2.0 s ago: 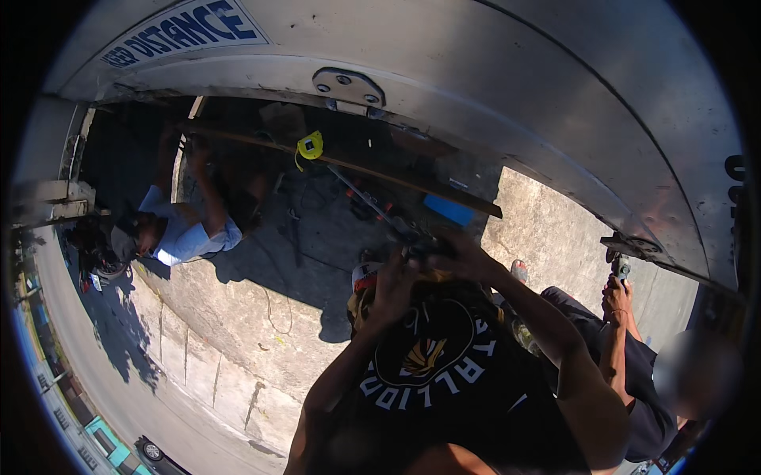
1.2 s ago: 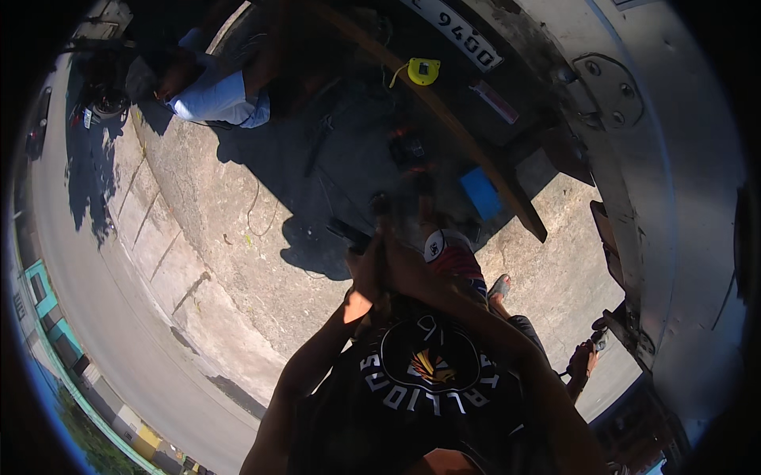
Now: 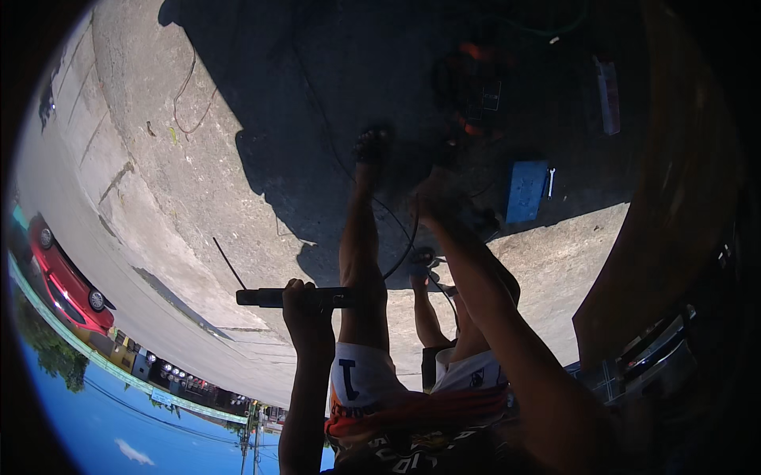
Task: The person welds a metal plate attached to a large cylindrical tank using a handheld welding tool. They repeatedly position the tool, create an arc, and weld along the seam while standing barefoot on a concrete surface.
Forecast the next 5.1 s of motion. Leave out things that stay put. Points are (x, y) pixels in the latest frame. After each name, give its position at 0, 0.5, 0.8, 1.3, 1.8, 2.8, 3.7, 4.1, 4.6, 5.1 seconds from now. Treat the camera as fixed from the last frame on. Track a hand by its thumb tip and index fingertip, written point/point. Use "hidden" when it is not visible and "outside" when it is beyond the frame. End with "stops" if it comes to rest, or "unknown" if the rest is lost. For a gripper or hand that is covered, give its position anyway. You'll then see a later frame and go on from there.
black welding electrode holder with rod: (291, 298) (261, 323) (201, 309) (223, 261) (214, 246) (214, 239) (207, 216) (223, 211) (227, 253) (236, 233)
dark-handled hammer: hidden (424, 225) (462, 184) (501, 323) outside outside outside (606, 462) (583, 473) (599, 465)
left hand: (326, 298)/(304, 279) (286, 320)/(269, 308) (221, 307)/(210, 278) (241, 258)/(234, 237) (227, 231)/(232, 225) (218, 219)/(226, 231) (210, 196)/(213, 199) (226, 192)/(228, 199) (240, 234)/(242, 239) (248, 220)/(244, 220)
right hand: (409, 185)/(418, 183) (436, 178)/(444, 179) (473, 194)/(479, 193) (494, 339)/(510, 314) outside unknown

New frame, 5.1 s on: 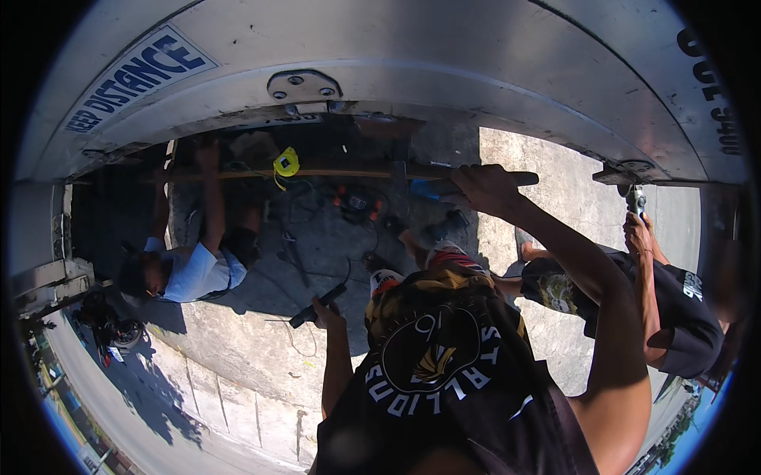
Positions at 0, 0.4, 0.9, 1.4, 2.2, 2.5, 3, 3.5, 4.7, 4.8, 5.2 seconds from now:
black welding electrode holder with rod: (317, 305) (320, 308) (319, 307) (317, 306) (322, 308) (327, 311) (328, 331) (350, 317) (446, 210) (465, 193) (443, 198)
dark-handled hammer: (466, 184) (482, 181) (479, 197) (475, 194) (417, 156) (414, 161) (432, 173) hidden hidden hidden hidden
left hand: (313, 296)/(320, 304) (313, 298)/(320, 305) (313, 297)/(319, 305) (312, 296)/(319, 306) (316, 297)/(324, 305) (321, 303)/(327, 309) (321, 322)/(325, 328) (349, 304)/(348, 314) (400, 267)/(394, 235) (381, 366)/(405, 273) outside/(651, 430)
right hand: (451, 194)/(460, 170) (455, 192)/(464, 167) (462, 206)/(471, 185) (459, 202)/(464, 176) (388, 188)/(398, 160) (388, 191)/(395, 166) (422, 184)/(427, 171) (439, 168)/(441, 156) (460, 238)/(457, 216) (471, 225)/(468, 209) (465, 220)/(455, 193)

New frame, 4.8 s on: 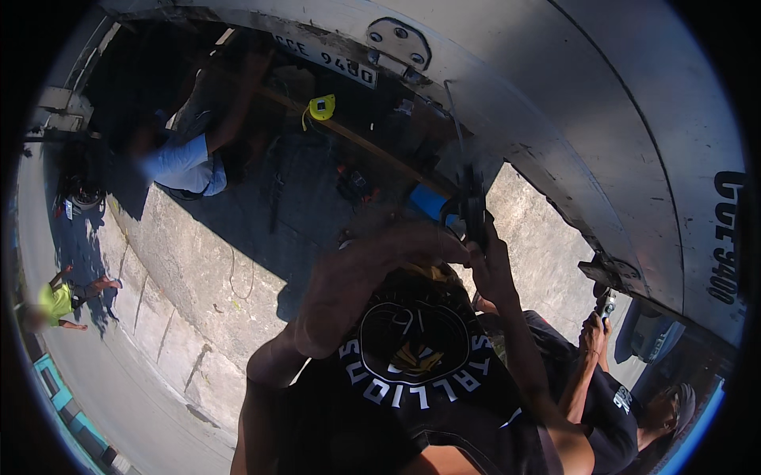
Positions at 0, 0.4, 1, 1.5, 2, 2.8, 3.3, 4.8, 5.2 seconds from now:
black welding electrode holder with rod: (473, 211) (452, 205) (453, 194) (461, 178) (460, 178) (475, 170) (468, 180) (472, 189) (476, 190)
left hand: (361, 308)/(413, 237) outside/(615, 445) (445, 198)/(429, 181) (478, 199)/(450, 176) (473, 199)/(453, 178) (475, 197)/(468, 185) (463, 194)/(471, 192) (466, 200)/(480, 211) (468, 200)/(482, 210)
right hand: (465, 240)/(468, 227) (462, 234)/(464, 207) (464, 217)/(465, 188) (477, 201)/(475, 169) (474, 205)/(474, 169) (478, 196)/(476, 172) (470, 199)/(476, 169) (479, 210)/(482, 180) (481, 208)/(484, 178)

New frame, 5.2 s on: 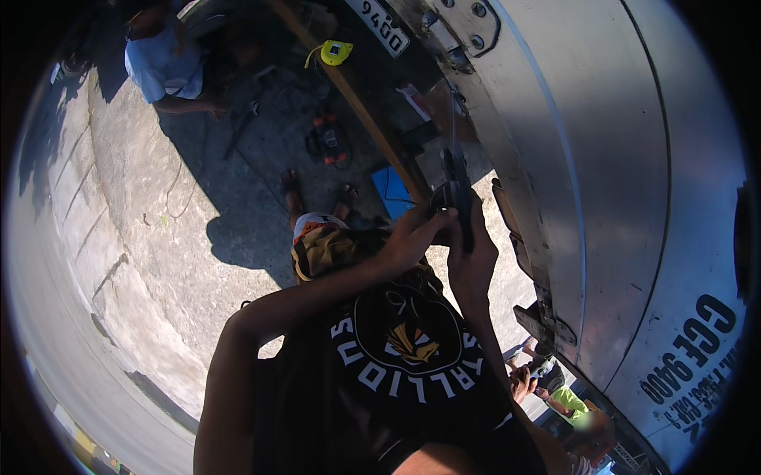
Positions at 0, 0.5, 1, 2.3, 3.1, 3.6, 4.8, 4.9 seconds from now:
black welding electrode holder with rod: (459, 197) (452, 204) (458, 203) (456, 187) (450, 185) (461, 181) stops
left hand: (447, 203)/(455, 220) (445, 217)/(455, 221) (449, 217)/(458, 223) (448, 196)/(456, 213) (444, 198)/(451, 193) (457, 193)/(465, 191) stops

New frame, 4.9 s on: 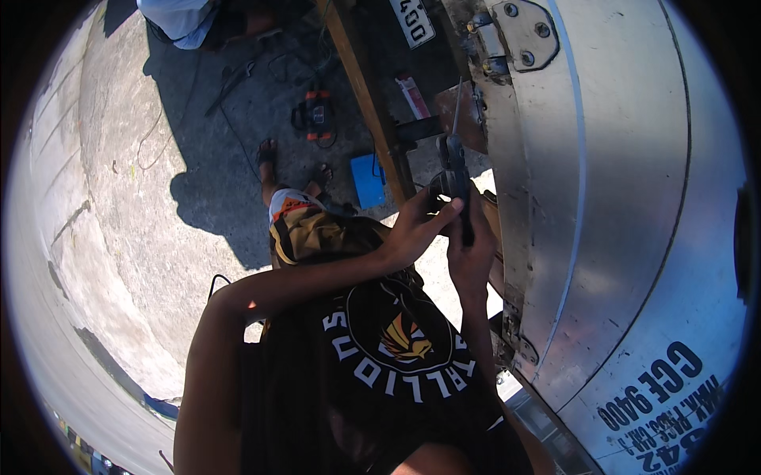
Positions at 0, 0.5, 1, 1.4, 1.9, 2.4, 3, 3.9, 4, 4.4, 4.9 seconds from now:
black welding electrode holder with rod: (458, 185) (464, 186) (465, 185) (474, 184) (438, 183) (462, 181) (460, 182) (465, 189) (465, 189) (461, 189) (468, 189)
right hand: (455, 213)/(470, 184) (461, 213)/(478, 183) (463, 212)/(480, 183) (472, 212)/(483, 184) (448, 213)/(463, 180) (463, 211)/(476, 181) stops

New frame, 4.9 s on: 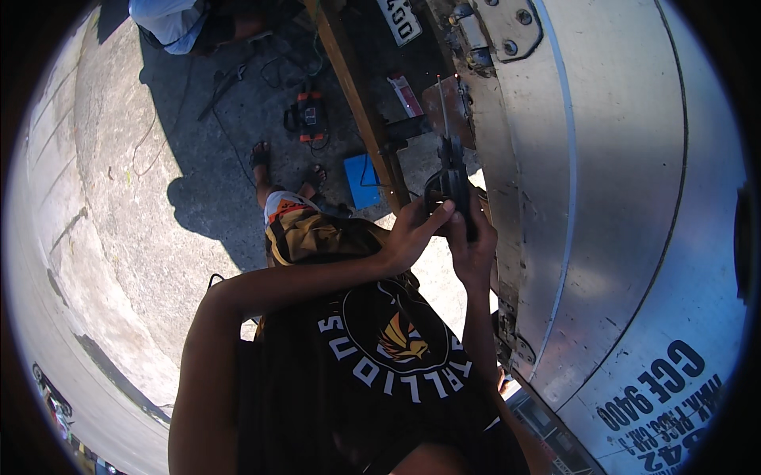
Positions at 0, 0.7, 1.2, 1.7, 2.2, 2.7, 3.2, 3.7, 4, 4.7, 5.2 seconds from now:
black welding electrode holder with rod: (457, 186) (461, 180) (463, 182) (462, 184) (487, 182) (458, 186) (464, 183) (466, 183) (466, 182) (462, 185) (454, 186)
right hand: (453, 213)/(464, 181) (459, 207)/(474, 174) (460, 208)/(475, 176) (462, 210)/(475, 179) (479, 208)/(477, 183) (458, 214)/(470, 182) (465, 209)/(478, 178) (465, 210)/(478, 178) (466, 210)/(478, 177) (463, 210)/(475, 178) (456, 212)/(470, 180)

